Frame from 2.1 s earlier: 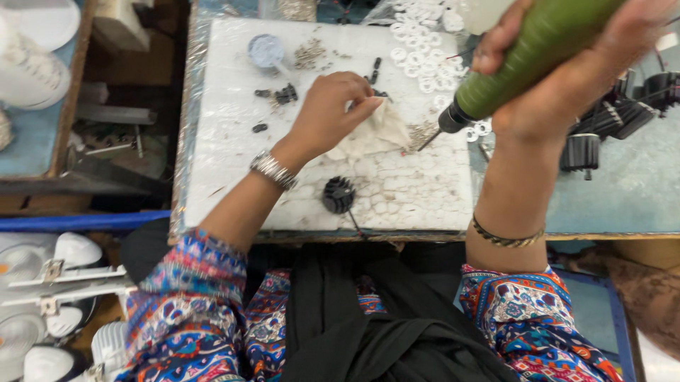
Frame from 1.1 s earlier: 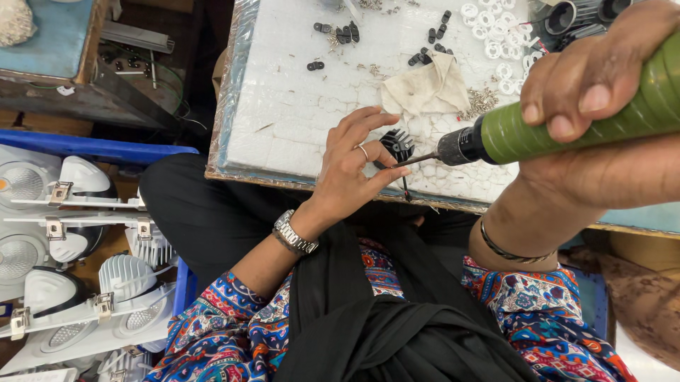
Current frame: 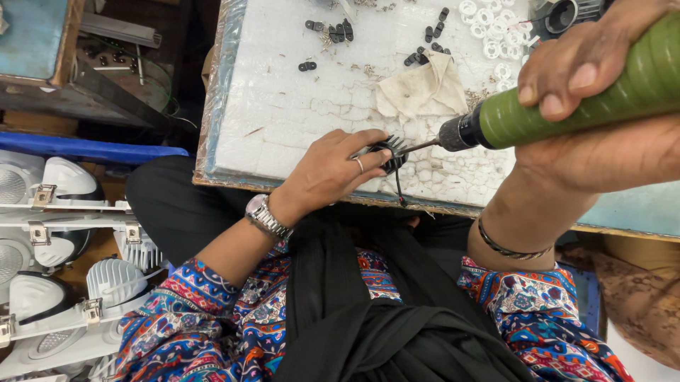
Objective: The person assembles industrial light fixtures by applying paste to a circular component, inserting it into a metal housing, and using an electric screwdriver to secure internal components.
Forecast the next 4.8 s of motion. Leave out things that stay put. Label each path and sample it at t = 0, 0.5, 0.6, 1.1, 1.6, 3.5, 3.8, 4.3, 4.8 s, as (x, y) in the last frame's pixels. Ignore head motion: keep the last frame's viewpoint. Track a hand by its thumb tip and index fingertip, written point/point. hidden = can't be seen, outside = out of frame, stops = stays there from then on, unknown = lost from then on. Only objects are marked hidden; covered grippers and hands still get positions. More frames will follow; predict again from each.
green electric screwdriver: (568, 101) (553, 96) (553, 94) (555, 88) (589, 97) outside outside (587, 48) (543, 140)
black finned light housing with wire: (388, 154) (390, 155) (390, 155) (394, 154) (397, 162) (347, 134) (351, 136) (362, 142) (368, 141)
left hand: (381, 177)/(388, 155) (386, 174)/(385, 160) (387, 174)/(385, 160) (388, 174)/(387, 158) (389, 181)/(388, 163) (390, 155)/(371, 134) (394, 157)/(377, 114) (401, 171)/(383, 140) (404, 174)/(392, 141)
right hand: outside/(604, 93) outside/(580, 91) outside/(576, 90) outside/(554, 53) outside/(511, 67) outside outside outside (631, 163)/(658, 168)

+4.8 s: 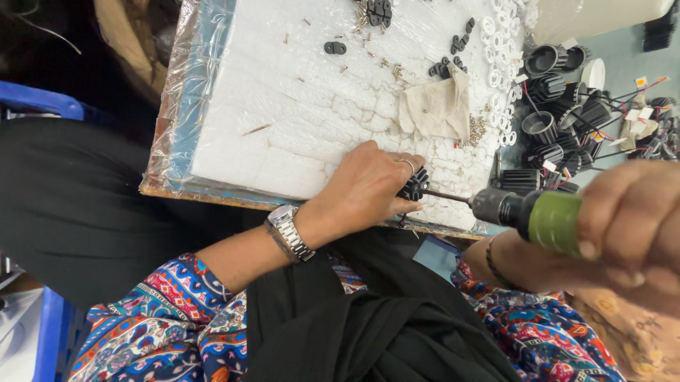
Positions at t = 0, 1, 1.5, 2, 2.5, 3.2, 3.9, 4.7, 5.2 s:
green electric screwdriver: (574, 225) (589, 198) (596, 198) (587, 198) (617, 215) (660, 230) (633, 172) (624, 149) (616, 147)
black finned light housing with wire: (412, 183) (409, 178) (409, 177) (408, 182) (400, 169) (396, 166) (391, 161) (396, 162) (399, 169)
left hand: (418, 209)/(411, 172) (415, 206)/(419, 157) (425, 190)/(425, 171) (404, 206)/(411, 177) (411, 193)/(409, 168) (405, 189)/(404, 166) (402, 185)/(401, 160) (393, 166)/(386, 162) (406, 161)/(397, 155)
right hand: (660, 280)/(664, 280) outside/(660, 224) (661, 218)/(638, 223) (653, 222)/(632, 218) outside/(632, 218) outside outside outside/(619, 162) outside/(618, 160)

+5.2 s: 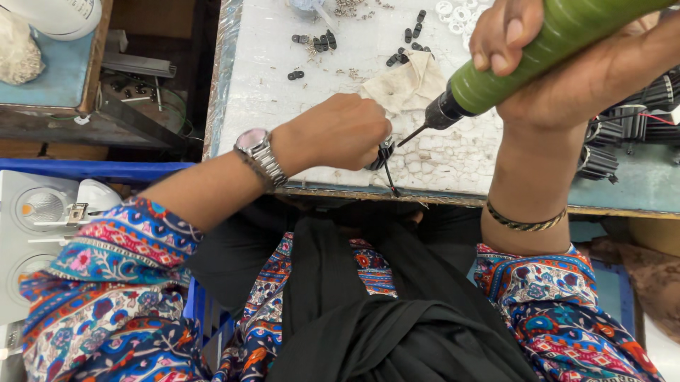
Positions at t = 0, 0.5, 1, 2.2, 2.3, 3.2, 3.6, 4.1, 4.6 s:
green electric screwdriver: (537, 45) (560, 53) (577, 127) (569, 107) (577, 109) (564, 79) (560, 80) (599, 105) (618, 139)
black finned light housing with wire: (379, 152) (367, 151) (367, 151) (367, 151) (367, 151) (361, 149) (359, 155) (367, 155) (368, 161)
left hand: (367, 140)/(360, 138) (362, 95)/(350, 99) (318, 83)/(297, 93) (349, 158)/(327, 148) (348, 157)/(323, 150) (341, 158)/(327, 150) (344, 158)/(331, 148) (337, 166)/(329, 137) (350, 164)/(344, 144)
right hand: outside/(545, 57) outside/(574, 66) (655, 113)/(617, 128) (637, 84)/(631, 104) (639, 93)/(632, 111) (638, 51)/(625, 71) (639, 56)/(621, 73) (672, 90)/(642, 102) outside/(651, 122)

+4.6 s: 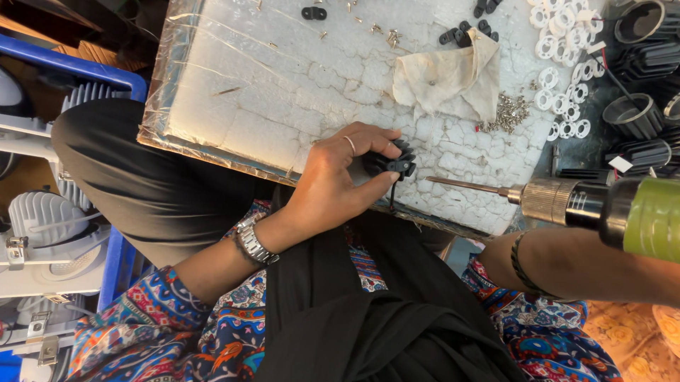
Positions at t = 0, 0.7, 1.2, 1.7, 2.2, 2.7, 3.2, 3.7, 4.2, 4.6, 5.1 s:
green electric screwdriver: (648, 218) (630, 208) (627, 191) (649, 172) (624, 213) outside outside outside outside outside outside
black finned light housing with wire: (389, 159) (391, 160) (393, 158) (419, 156) (418, 156) (400, 152) (394, 139) (396, 146) (376, 128) (336, 75) (336, 84)
left hand: (389, 177)/(389, 153) (389, 180)/(388, 157) (388, 183)/(388, 155) (406, 191)/(416, 135) (403, 187)/(406, 143) (410, 191)/(410, 140) (412, 182)/(411, 133) (390, 184)/(428, 149) (389, 176)/(396, 102) (290, 65)/(337, 39) (291, 63)/(349, 53)

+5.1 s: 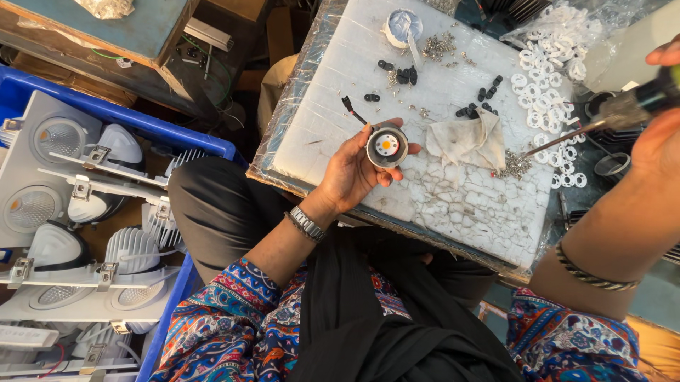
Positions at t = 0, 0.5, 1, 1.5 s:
black finned light housing with wire: (387, 146) (399, 152) (400, 164) (394, 152)
left hand: (363, 123)/(400, 121) (382, 135)/(403, 123) (388, 157)/(405, 135) (377, 130)/(401, 122)
right hand: (679, 58)/(676, 39) (397, 183)/(403, 163) (401, 199)/(404, 193) (430, 238)/(435, 231)

